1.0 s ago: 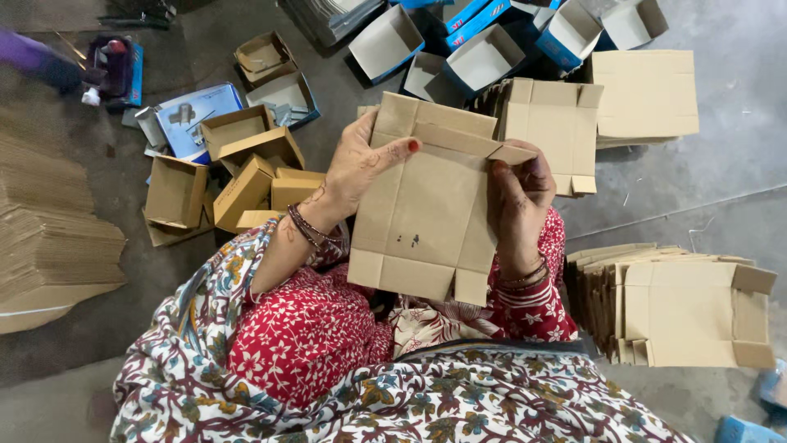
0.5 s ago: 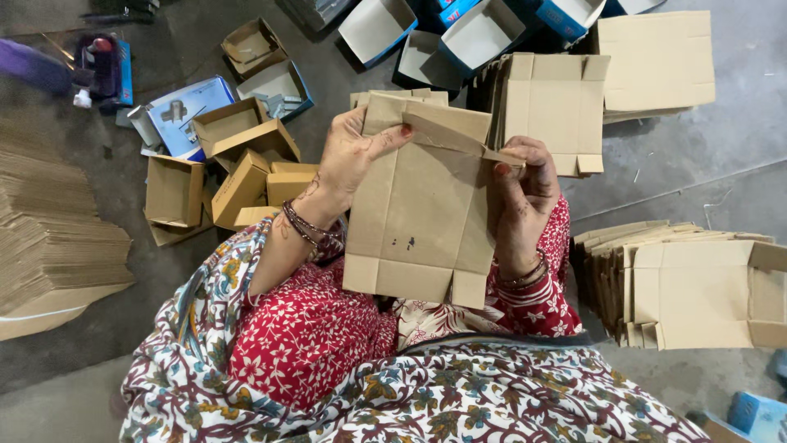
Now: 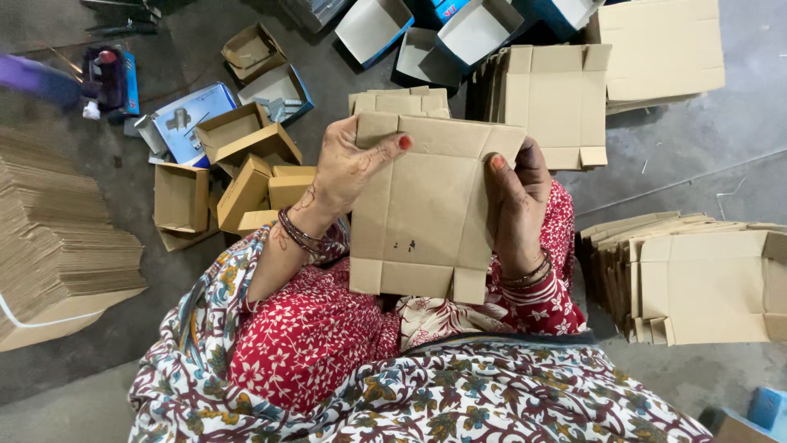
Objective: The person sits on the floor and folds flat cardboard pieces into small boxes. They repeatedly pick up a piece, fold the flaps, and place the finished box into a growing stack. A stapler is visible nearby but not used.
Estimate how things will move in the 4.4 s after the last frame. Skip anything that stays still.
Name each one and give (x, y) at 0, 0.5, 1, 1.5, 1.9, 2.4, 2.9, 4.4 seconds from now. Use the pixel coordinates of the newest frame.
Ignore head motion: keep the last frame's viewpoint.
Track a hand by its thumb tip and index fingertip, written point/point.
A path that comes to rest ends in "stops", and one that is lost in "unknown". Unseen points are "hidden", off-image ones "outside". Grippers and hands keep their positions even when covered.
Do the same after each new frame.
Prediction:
brown cardboard box blank with black ink marks: (430, 207) (427, 211) (439, 214) (433, 227) (435, 237) (656, 296) (702, 327) (705, 323)
plain brown cardboard box blank: (400, 106) (400, 106) (400, 106) (400, 106) (400, 106) (400, 106) (400, 106) (408, 188)
left hand: (403, 143)/(407, 126) (405, 133)/(410, 122) (394, 152)/(408, 151) (396, 172)/(424, 155) (399, 175)/(418, 135) (417, 208)/(422, 165) (412, 215)/(418, 191) (380, 179)/(361, 151)
right hand: (498, 158)/(501, 136) (505, 176)/(502, 168) (491, 168)/(491, 156) (464, 194)/(450, 166) (469, 198)/(481, 148) (687, 311)/(749, 293) (729, 347)/outside (460, 187)/(465, 153)

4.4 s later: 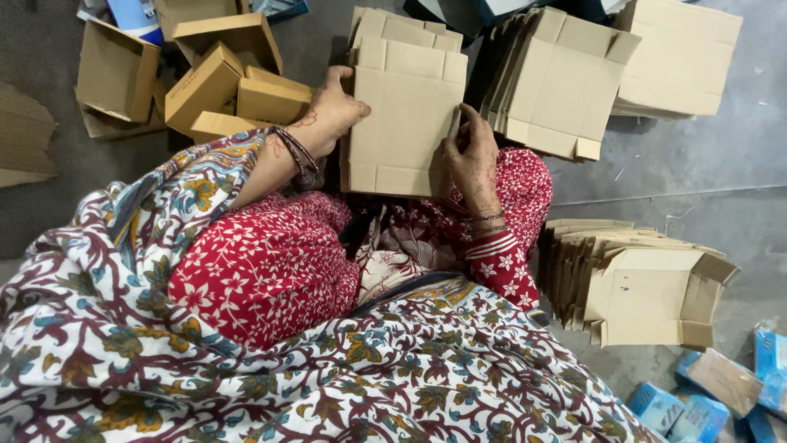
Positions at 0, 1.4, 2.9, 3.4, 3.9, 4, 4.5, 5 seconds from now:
plain brown cardboard box blank: (402, 121) (466, 117) (484, 40) (472, 138) (444, 165) stops
left hand: (368, 108)/(352, 71) (454, 57)/(461, 25) (430, 38)/(441, 22) (450, 68)/(461, 53) (443, 75)/(443, 66) (434, 88)/(430, 87) (453, 63)/(461, 53) (451, 61)/(444, 65)
right hand: (448, 139)/(464, 103) (556, 131)/(621, 73) (508, 144)/(513, 117) (566, 127)/(617, 67) (554, 128)/(561, 126) (550, 128)/(557, 125) (560, 148)/(566, 121) (542, 156)/(546, 118)

